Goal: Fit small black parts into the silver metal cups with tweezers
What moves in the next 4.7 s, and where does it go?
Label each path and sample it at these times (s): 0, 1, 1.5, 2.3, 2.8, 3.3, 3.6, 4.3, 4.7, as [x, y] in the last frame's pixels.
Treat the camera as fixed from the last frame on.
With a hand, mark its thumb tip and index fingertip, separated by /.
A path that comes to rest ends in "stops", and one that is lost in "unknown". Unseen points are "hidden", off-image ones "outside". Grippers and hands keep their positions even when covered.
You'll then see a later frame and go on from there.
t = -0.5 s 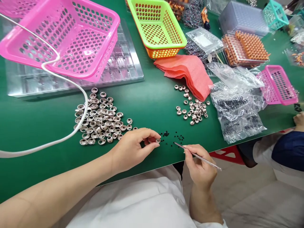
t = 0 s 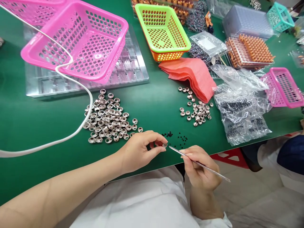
metal tweezers: [199, 163] [193, 164] [193, 166] [184, 176] [180, 180] [181, 180] [181, 180] [185, 179] [185, 177]
silver metal cup: [165, 145] [164, 144] [164, 144] [168, 155] [169, 159] [169, 160] [169, 159] stops
small black part: [169, 146] [165, 145] [165, 145] [168, 155] hidden hidden hidden hidden hidden
left hand: [163, 147]/[167, 146] [165, 147]/[166, 146] [165, 147]/[166, 146] [167, 158]/[172, 156] [167, 160]/[172, 159] [167, 161]/[171, 160] [167, 161]/[171, 160] [169, 161]/[172, 159] [167, 159]/[171, 158]
right hand: [184, 158]/[187, 157] [179, 158]/[181, 157] [178, 159]/[180, 158] [175, 163]/[169, 160] [179, 171]/[168, 165] [178, 172]/[169, 165] [179, 172]/[169, 165] [177, 167]/[171, 163] [176, 165]/[171, 161]

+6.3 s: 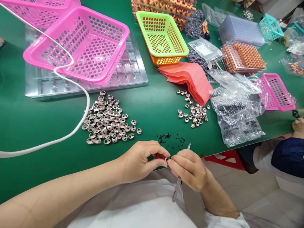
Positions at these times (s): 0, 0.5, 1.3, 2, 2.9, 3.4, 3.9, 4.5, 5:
metal tweezers: [180, 178] [178, 179] [179, 178] [178, 177] [191, 176] [180, 173] [207, 169] [213, 156] [207, 175]
silver metal cup: [167, 159] [167, 160] [167, 158] [167, 158] [168, 156] [168, 154] [168, 155] [167, 152] [166, 151]
left hand: [166, 162]/[170, 159] [166, 161]/[170, 160] [166, 160]/[170, 159] [165, 159]/[169, 159] [168, 160]/[169, 158] [167, 158]/[169, 155] [168, 158]/[169, 156] [166, 155]/[167, 153] [166, 154]/[168, 151]
right hand: [175, 169]/[167, 165] [175, 170]/[167, 164] [173, 167]/[167, 164] [171, 168]/[166, 166] [176, 163]/[174, 161] [171, 161]/[168, 157] [209, 171]/[189, 153] [199, 149]/[199, 147] [187, 166]/[186, 164]

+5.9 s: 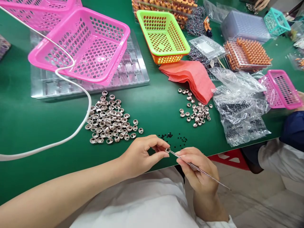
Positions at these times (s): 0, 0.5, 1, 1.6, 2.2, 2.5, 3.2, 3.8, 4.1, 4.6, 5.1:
metal tweezers: [199, 170] [200, 169] [200, 170] [199, 173] [203, 174] [197, 177] [184, 183] [184, 186] [183, 186] stops
silver metal cup: [168, 150] [168, 150] [168, 150] [168, 151] [168, 150] [169, 154] [170, 161] stops
left hand: [167, 153]/[169, 150] [168, 153]/[169, 150] [167, 152]/[169, 150] [167, 152]/[169, 151] [167, 153]/[169, 151] [169, 157]/[171, 154] [169, 163]/[173, 159] stops

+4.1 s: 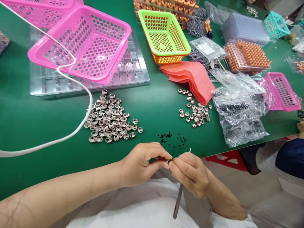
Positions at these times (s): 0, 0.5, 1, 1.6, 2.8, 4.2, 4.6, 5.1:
metal tweezers: [182, 186] [182, 184] [182, 184] [182, 181] [182, 182] [206, 169] [209, 171] [212, 172]
silver metal cup: [170, 161] [170, 161] [169, 160] [169, 159] [168, 159] [163, 146] hidden hidden
left hand: [167, 162]/[172, 162] [168, 162]/[172, 160] [167, 161]/[172, 161] [168, 160]/[172, 160] [167, 160]/[171, 160] [162, 148]/[163, 146] [116, 127]/[123, 124] [177, 121]/[176, 118]
right hand: [175, 172]/[169, 171] [176, 172]/[169, 170] [174, 171]/[168, 170] [173, 168]/[169, 168] [174, 170]/[168, 168] [190, 155]/[192, 154] [193, 155]/[196, 155] [197, 156]/[200, 156]

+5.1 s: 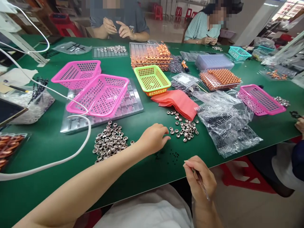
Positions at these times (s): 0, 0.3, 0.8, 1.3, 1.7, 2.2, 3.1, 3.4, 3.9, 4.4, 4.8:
metal tweezers: [199, 181] [204, 180] [216, 167] [200, 160] [195, 159] [192, 159] [191, 159] [189, 159] stops
silver metal cup: [172, 132] [173, 133] [158, 170] [144, 148] [151, 152] [154, 151] stops
left hand: [168, 137]/[167, 135] [173, 134]/[171, 132] [158, 169]/[158, 168] [144, 151]/[143, 149] [152, 154]/[153, 151] [154, 154]/[157, 150] [155, 157]/[159, 155] stops
right hand: [186, 167]/[186, 165] [191, 167]/[191, 165] [217, 162]/[200, 160] [212, 157]/[192, 156] [187, 160]/[188, 156] [183, 159]/[182, 155] [182, 160]/[180, 156] [180, 159]/[176, 155] stops

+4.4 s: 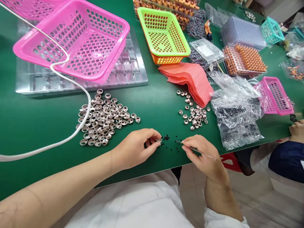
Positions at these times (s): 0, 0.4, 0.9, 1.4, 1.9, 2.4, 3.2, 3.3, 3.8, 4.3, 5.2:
metal tweezers: [196, 150] [198, 150] [199, 159] [191, 160] [190, 160] [189, 162] [196, 169] [197, 170] [179, 178] [178, 181] [177, 179]
silver metal cup: [159, 140] [159, 140] [161, 142] [162, 144] [162, 144] [162, 145] [164, 148] [165, 150] [166, 158] stops
small black part: hidden [176, 141] [169, 144] [163, 144] [163, 145] [162, 145] [164, 148] [165, 150] hidden hidden hidden
left hand: [159, 142]/[160, 142] [159, 142]/[161, 141] [160, 145]/[163, 144] [160, 147]/[164, 145] [160, 148]/[164, 145] [160, 148]/[164, 146] [162, 149]/[168, 148] [162, 151]/[169, 150] [166, 159]/[172, 158] [165, 161]/[172, 161] [164, 159]/[171, 160]
right hand: [186, 148]/[184, 147] [186, 147]/[184, 146] [183, 153]/[186, 153] [176, 155]/[177, 155] [175, 154]/[176, 153] [175, 156]/[174, 155] unknown

